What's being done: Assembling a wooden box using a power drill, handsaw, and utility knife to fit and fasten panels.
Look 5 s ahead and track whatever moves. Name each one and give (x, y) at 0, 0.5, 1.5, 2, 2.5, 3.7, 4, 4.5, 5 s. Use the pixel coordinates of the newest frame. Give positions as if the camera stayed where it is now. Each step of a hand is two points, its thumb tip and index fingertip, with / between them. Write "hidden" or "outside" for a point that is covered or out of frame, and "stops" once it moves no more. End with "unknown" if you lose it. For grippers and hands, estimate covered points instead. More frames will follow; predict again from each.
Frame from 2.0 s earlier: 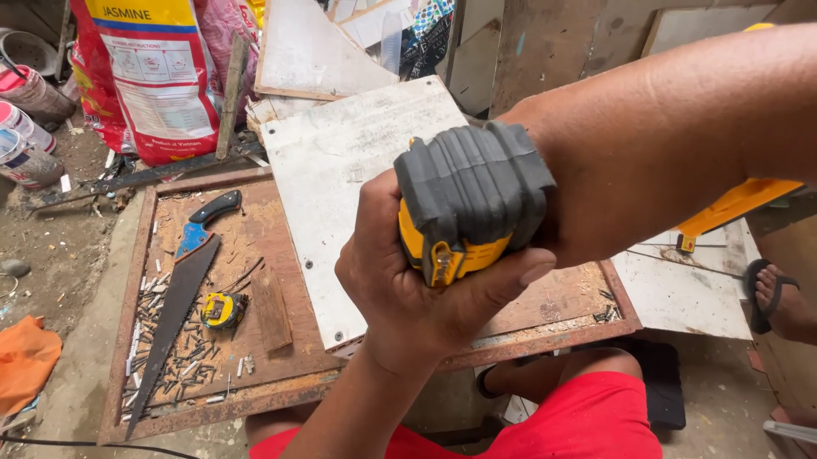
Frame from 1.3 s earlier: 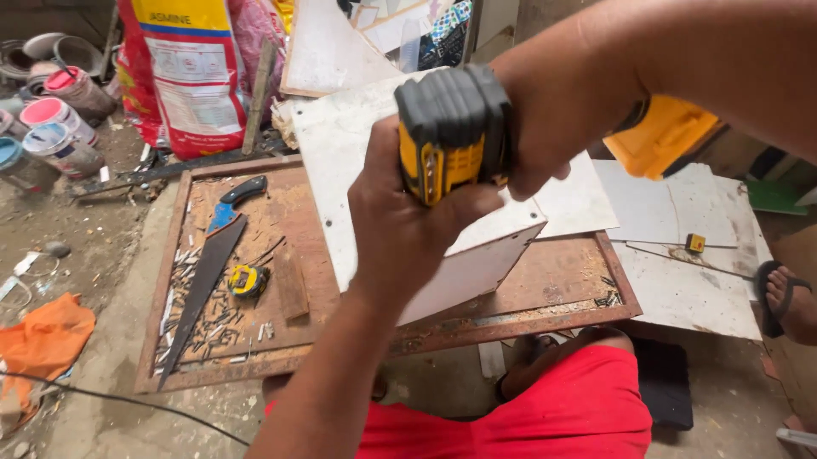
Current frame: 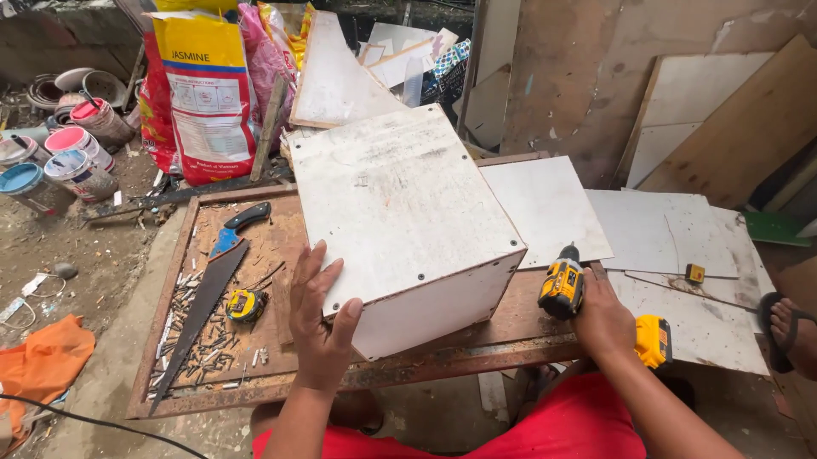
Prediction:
yellow and black cordless drill: (577, 296) (548, 296) (494, 319) stops
white wooden box: (408, 229) (402, 226) (433, 279) (450, 313) (442, 299) (414, 237) (415, 239) (410, 216) (411, 229)
left hand: (357, 298)/(345, 265) (247, 216)/(250, 198) (365, 143)/(351, 153) (397, 229)/(432, 191) (378, 181)/(376, 180) (272, 183)/(284, 208) (274, 151)/(302, 152) (274, 264)/(279, 255) (298, 327)/(282, 287)
right hand: (579, 303)/(589, 268) (562, 325)/(569, 292) (509, 408)/(490, 381) unknown

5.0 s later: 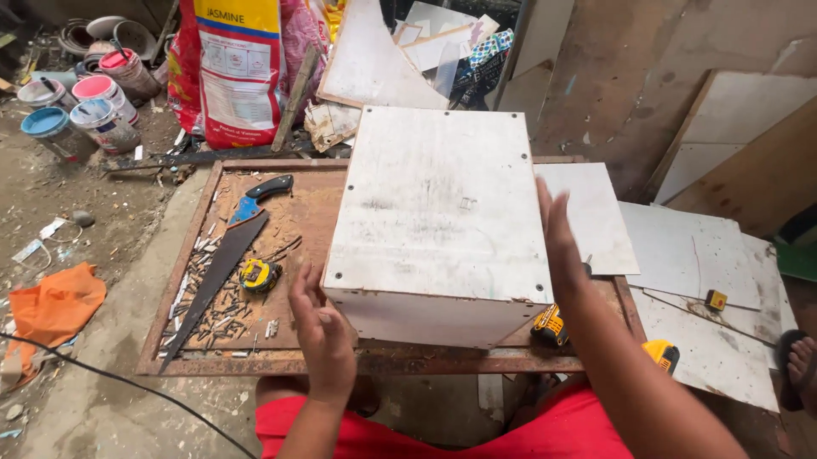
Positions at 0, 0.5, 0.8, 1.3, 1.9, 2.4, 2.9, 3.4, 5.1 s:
yellow and black cordless drill: (554, 326) (554, 326) (554, 326) (554, 326) (554, 326) (570, 336) (576, 323) (572, 318) hidden
small black screw: hidden hidden hidden hidden (505, 432) (483, 381) (459, 324) (432, 259) (458, 258)
left hand: (321, 312)/(304, 269) (393, 303)/(332, 255) (333, 337)/(302, 304) (439, 408)/(438, 386) (500, 414)/(494, 428) (472, 381)/(479, 382) (461, 257)/(464, 256) (455, 258)/(462, 247) (454, 265)/(448, 208)
right hand: (565, 194)/(532, 175) (568, 235)/(526, 219) (625, 284)/(622, 284) (629, 325)/(620, 326) (507, 419)/(511, 396) (561, 356)/(559, 339) (571, 347)/(596, 312) (581, 342)/(599, 304) unknown

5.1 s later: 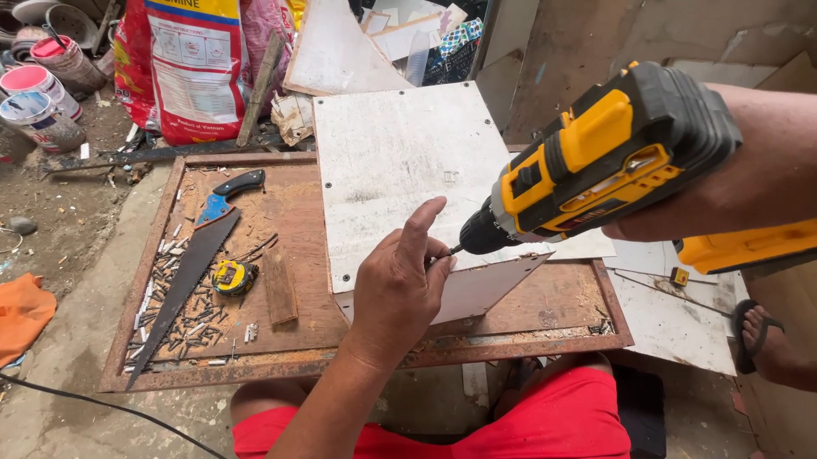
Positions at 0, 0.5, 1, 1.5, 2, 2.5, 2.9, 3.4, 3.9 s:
left hand: (447, 258)/(441, 200) (443, 257)/(435, 193) (442, 257)/(432, 191) (520, 245)/(461, 107) (575, 161)/(493, 122) (570, 162)/(476, 135) (562, 164)/(470, 130) (560, 165)/(468, 133) (562, 172)/(468, 132)

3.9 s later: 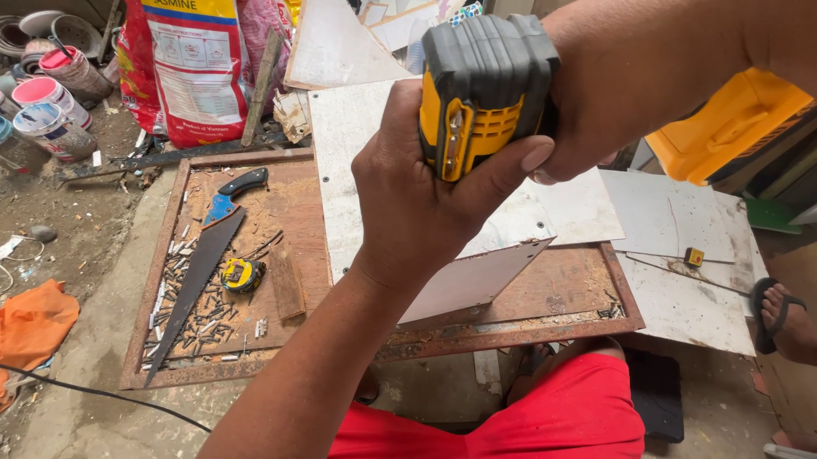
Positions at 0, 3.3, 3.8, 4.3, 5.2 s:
yellow and black cordless drill: (492, 99) (479, 136) (468, 133) (497, 151) (487, 142)
left hand: (541, 147)/(447, 113) (520, 191)/(444, 125) (513, 187)/(440, 135) (559, 208)/(419, 74) (554, 106)/(501, 63)

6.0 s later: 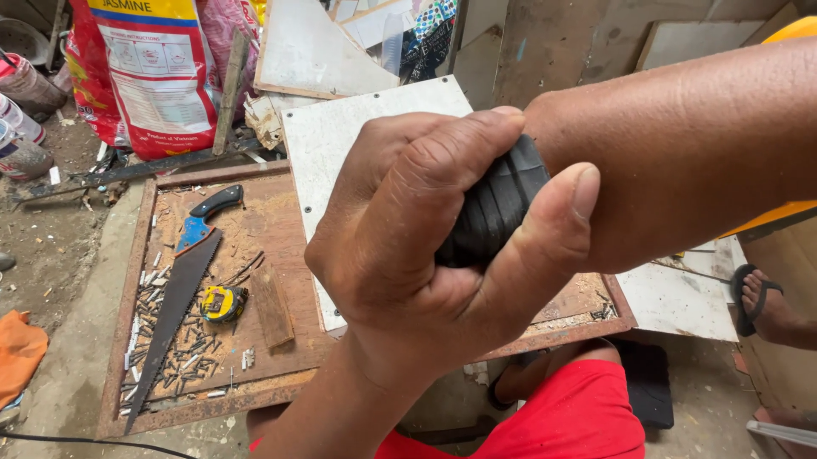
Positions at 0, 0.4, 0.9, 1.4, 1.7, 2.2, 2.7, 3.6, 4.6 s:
yellow and black cordless drill: (495, 204) (505, 201) (509, 208) (515, 215) (512, 219) (512, 215) (511, 215) (766, 76) (564, 281)
white wooden box: (389, 201) (389, 201) (389, 201) (389, 201) (389, 201) (389, 201) (389, 201) (389, 201) (416, 218)
left hand: (574, 175)/(509, 126) (584, 175)/(521, 127) (586, 185)/(521, 131) (585, 189)/(523, 136) (578, 193)/(521, 152) (575, 192)/(521, 141) (570, 190)/(511, 141) (428, 348)/(389, 316) (454, 328)/(452, 288)
right hand: (576, 240)/(597, 232) (578, 244)/(604, 237) (581, 243)/(606, 233) (576, 235)/(592, 233) (558, 240)/(578, 243) (567, 239)/(587, 235) (560, 237)/(574, 241) (736, 87)/(684, 1) (580, 297)/(559, 244)

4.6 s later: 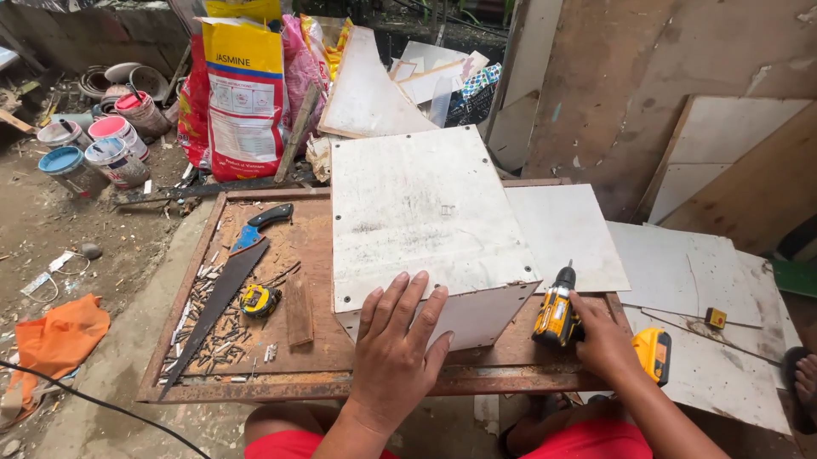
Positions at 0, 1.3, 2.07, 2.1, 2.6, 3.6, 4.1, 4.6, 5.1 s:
yellow and black cordless drill: (571, 321) (525, 325) stops
white wooden box: (428, 236) (423, 219) (421, 207) (421, 206) (427, 203) (423, 210) (423, 206) (440, 215) (420, 253)
left hand: (447, 331)/(446, 292) (345, 159)/(323, 143) (369, 153)/(343, 118) (384, 161)/(356, 119) (370, 156)/(350, 121) (348, 123)/(347, 133) (278, 169)/(256, 142) (309, 172)/(330, 144) (277, 174)/(322, 175)
right hand: (590, 343)/(571, 289) (503, 137)/(492, 125) (485, 182)/(483, 188) (485, 183)/(482, 188) (495, 175)/(488, 172) (496, 255)/(494, 233) (494, 246)/(493, 228) (601, 186)/(503, 175) (497, 183)/(489, 159)

